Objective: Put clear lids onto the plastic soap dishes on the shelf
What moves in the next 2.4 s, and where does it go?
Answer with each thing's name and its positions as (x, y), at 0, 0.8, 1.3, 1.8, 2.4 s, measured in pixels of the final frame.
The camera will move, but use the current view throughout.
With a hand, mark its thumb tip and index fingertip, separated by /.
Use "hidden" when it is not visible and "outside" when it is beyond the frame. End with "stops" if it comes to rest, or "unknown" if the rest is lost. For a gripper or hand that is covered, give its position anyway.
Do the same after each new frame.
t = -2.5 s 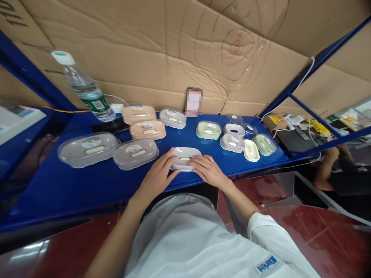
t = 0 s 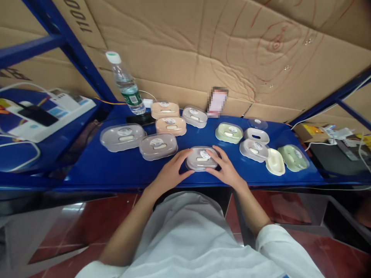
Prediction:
lavender soap dish with cream base: (202, 160) (203, 160) (201, 161) (200, 160) (196, 150)
clear lid with sticker: (202, 156) (204, 157) (202, 158) (200, 158) (198, 147)
left hand: (192, 170)/(193, 151) (195, 172)/(194, 153) (194, 171)/(192, 155) (194, 171)/(191, 155) (190, 161)/(183, 144)
right hand: (206, 170)/(206, 152) (207, 170)/(208, 152) (205, 173)/(203, 157) (205, 172)/(202, 156) (214, 166)/(222, 145)

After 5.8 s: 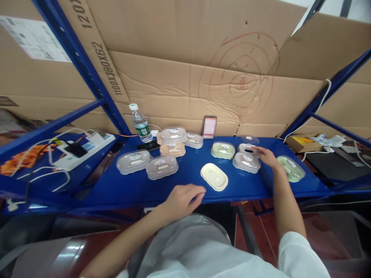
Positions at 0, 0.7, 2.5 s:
cream soap dish base: (214, 177) (199, 178) hidden
lavender slotted soap dish insert: (248, 150) (251, 151) (197, 176)
clear lid with sticker: (250, 140) (250, 140) (253, 147)
right hand: (253, 151)/(248, 149) (253, 156)/(252, 153) (244, 145)/(247, 138)

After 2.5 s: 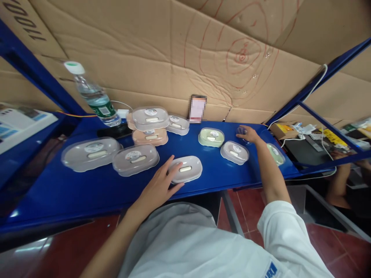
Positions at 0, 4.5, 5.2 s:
lavender slotted soap dish insert: (185, 168) (195, 148) (186, 132)
clear lid with sticker: (243, 135) (195, 147) (185, 130)
left hand: (181, 182)/(182, 164) (175, 161)/(178, 155) (177, 178)/(183, 166)
right hand: (235, 133)/(238, 125) (193, 179)/(196, 158) (202, 160)/(200, 157)

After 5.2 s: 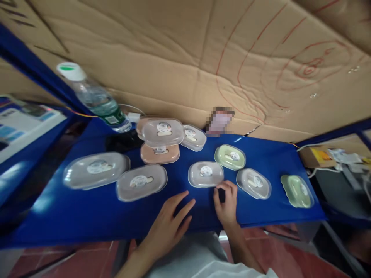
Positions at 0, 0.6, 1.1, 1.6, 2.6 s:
clear lid with sticker: (254, 182) (252, 180) (247, 179) (254, 163) (254, 163)
lavender slotted soap dish insert: (253, 185) (251, 182) (244, 181) (235, 189) (243, 169)
clear lid with sticker: (141, 181) (141, 181) (162, 188) (168, 173) (168, 173)
lavender slotted soap dish insert: (142, 183) (142, 183) (159, 192) (159, 194) (142, 192)
left hand: (185, 214)/(194, 201) (158, 203)/(164, 189) (159, 198)/(162, 183) (163, 211)/(168, 198) (145, 210)/(152, 195)
right hand: (216, 190)/(214, 185) (251, 193)/(257, 179) (250, 187)/(251, 174) (234, 203)/(233, 189) (241, 186)/(235, 177)

